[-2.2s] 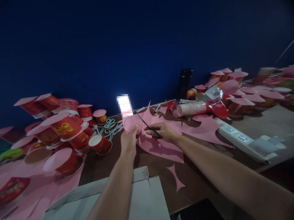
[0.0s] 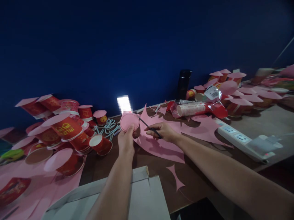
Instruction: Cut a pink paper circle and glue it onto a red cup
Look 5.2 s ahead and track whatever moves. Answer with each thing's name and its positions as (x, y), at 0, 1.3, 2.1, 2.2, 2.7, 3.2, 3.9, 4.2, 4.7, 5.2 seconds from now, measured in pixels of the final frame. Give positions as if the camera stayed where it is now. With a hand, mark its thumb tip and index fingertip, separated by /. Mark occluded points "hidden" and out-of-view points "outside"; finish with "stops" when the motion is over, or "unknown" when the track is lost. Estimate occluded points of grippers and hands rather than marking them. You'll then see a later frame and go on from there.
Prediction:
left hand: (133, 124)/(133, 123) (139, 125)/(138, 126) (139, 125)/(139, 126) (139, 125)/(138, 126) (139, 125)/(139, 127) (138, 125)/(138, 127) (138, 124)/(139, 127) (138, 124)/(139, 128) (137, 125)/(137, 127) (137, 124)/(136, 125)

